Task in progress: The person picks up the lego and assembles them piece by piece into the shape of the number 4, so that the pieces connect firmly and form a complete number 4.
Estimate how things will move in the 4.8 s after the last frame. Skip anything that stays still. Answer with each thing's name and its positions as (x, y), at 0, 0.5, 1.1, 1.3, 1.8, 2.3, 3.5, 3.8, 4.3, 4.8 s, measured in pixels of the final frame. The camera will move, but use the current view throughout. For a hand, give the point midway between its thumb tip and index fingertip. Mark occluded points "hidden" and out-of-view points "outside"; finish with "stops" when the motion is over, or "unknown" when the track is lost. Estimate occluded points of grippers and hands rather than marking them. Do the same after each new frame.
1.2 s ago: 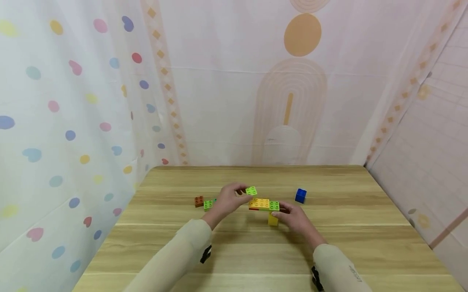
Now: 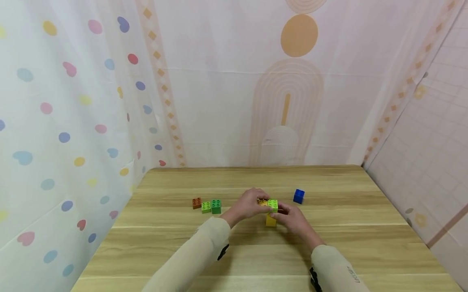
blue lego brick: (298, 196) (298, 196) (298, 196) (298, 196) (298, 196) (298, 196) (298, 196) (286, 191) (274, 198) (273, 199)
left hand: (262, 205) (261, 206) (261, 205) (260, 205) (252, 205) stops
right hand: (259, 207) (260, 207) (260, 208) (259, 207) (259, 208) (258, 208) (285, 195) (276, 190) (263, 197) (261, 199)

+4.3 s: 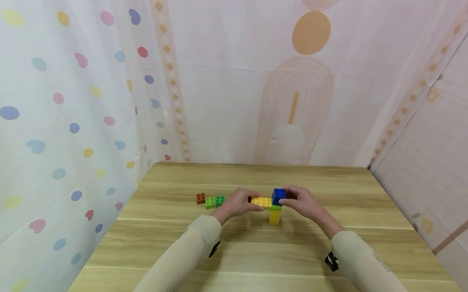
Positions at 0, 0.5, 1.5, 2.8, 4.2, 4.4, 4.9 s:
left hand: (253, 204) (253, 203) (253, 203) (234, 199) (210, 200) stops
right hand: (267, 195) (265, 197) (264, 199) (263, 201) (263, 203) (262, 202) (259, 202)

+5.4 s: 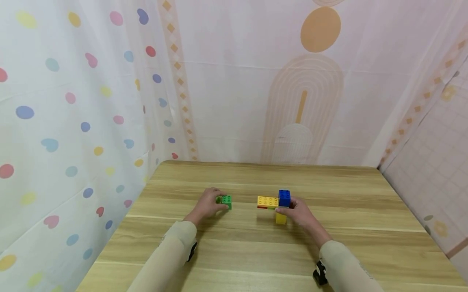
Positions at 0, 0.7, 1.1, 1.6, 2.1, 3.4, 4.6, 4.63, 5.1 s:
dark green lego brick: (227, 201) (233, 186) (250, 183) (261, 191) (263, 193) stops
left hand: (217, 200) (225, 186) (240, 182) (251, 191) (253, 193) stops

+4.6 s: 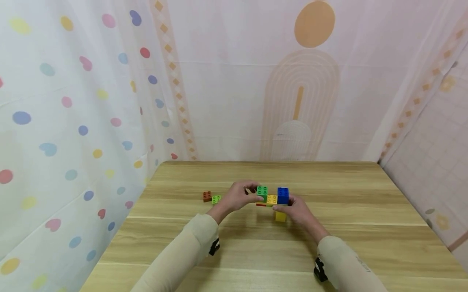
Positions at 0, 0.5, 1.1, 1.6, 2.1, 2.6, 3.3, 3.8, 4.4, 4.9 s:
brown flat lego brick: (207, 196) (207, 196) (207, 196) (207, 196) (207, 196) (207, 196) (207, 196) (206, 196) (219, 172) hidden
left hand: (253, 194) (253, 193) (253, 194) (253, 194) (253, 194) (218, 180) (195, 194) (197, 196) (210, 173) unknown

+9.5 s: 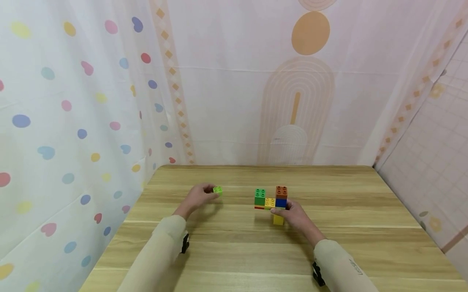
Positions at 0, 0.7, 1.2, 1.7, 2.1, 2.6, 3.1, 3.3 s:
lime green flat lego brick: (218, 191) (249, 182) (259, 188) (260, 189) (261, 189) (260, 189) (260, 189) hidden
left hand: (209, 192) (238, 183) (249, 189) stops

